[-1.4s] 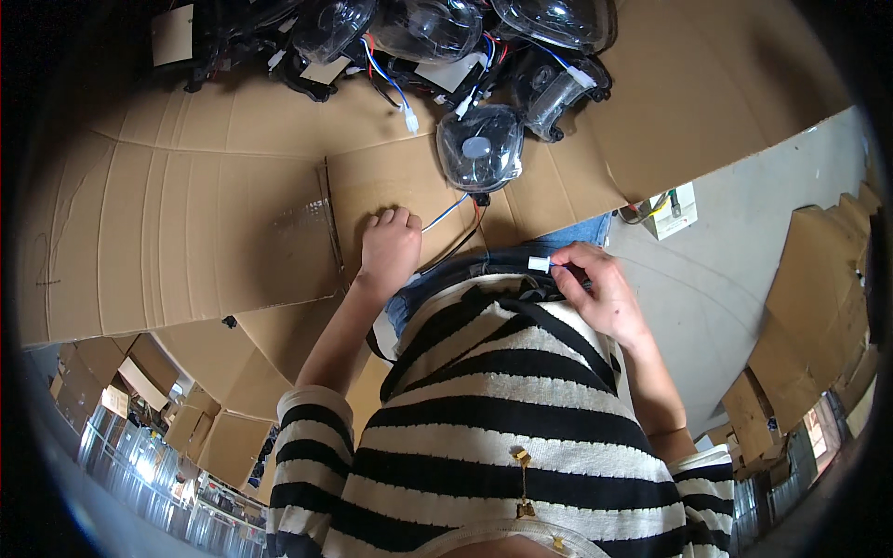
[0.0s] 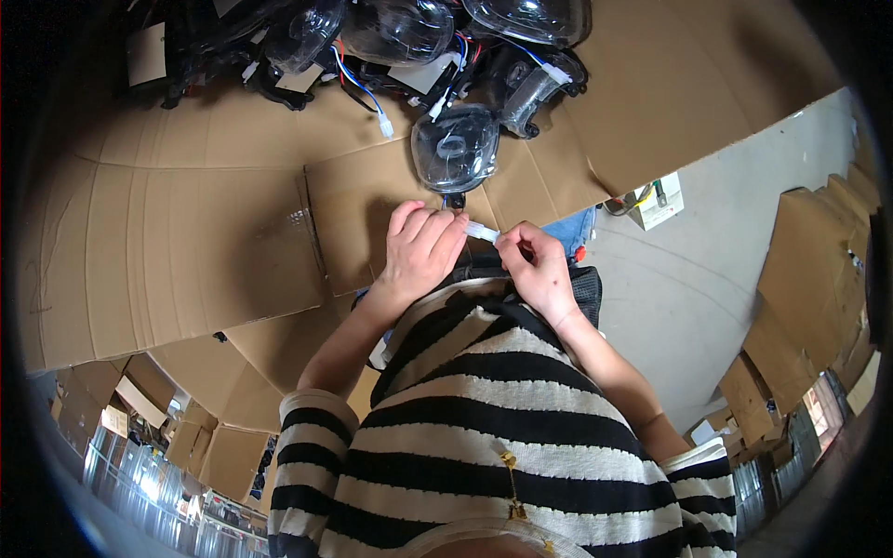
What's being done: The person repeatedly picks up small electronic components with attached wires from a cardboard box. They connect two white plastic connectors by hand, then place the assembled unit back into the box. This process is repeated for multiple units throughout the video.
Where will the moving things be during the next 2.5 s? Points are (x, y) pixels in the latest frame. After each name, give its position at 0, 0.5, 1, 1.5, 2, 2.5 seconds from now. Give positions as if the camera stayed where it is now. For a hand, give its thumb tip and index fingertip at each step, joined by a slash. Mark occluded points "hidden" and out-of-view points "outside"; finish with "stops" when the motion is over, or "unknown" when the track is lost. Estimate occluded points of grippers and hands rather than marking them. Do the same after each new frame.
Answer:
black headlight with clear lens and wires: (455, 148) (447, 147) (186, 394) hidden hidden hidden
white plastic test connector: (490, 234) (521, 241) (513, 255) (516, 251) (529, 247) (516, 245)
left hand: (459, 232)/(466, 215) (387, 258)/(379, 245) (131, 475)/(132, 471) (211, 313)/(214, 298) unknown
right hand: (501, 241)/(503, 247) (532, 244)/(535, 256) (527, 258)/(529, 266) (531, 254)/(532, 262) (545, 254)/(544, 259) (533, 250)/(530, 254)

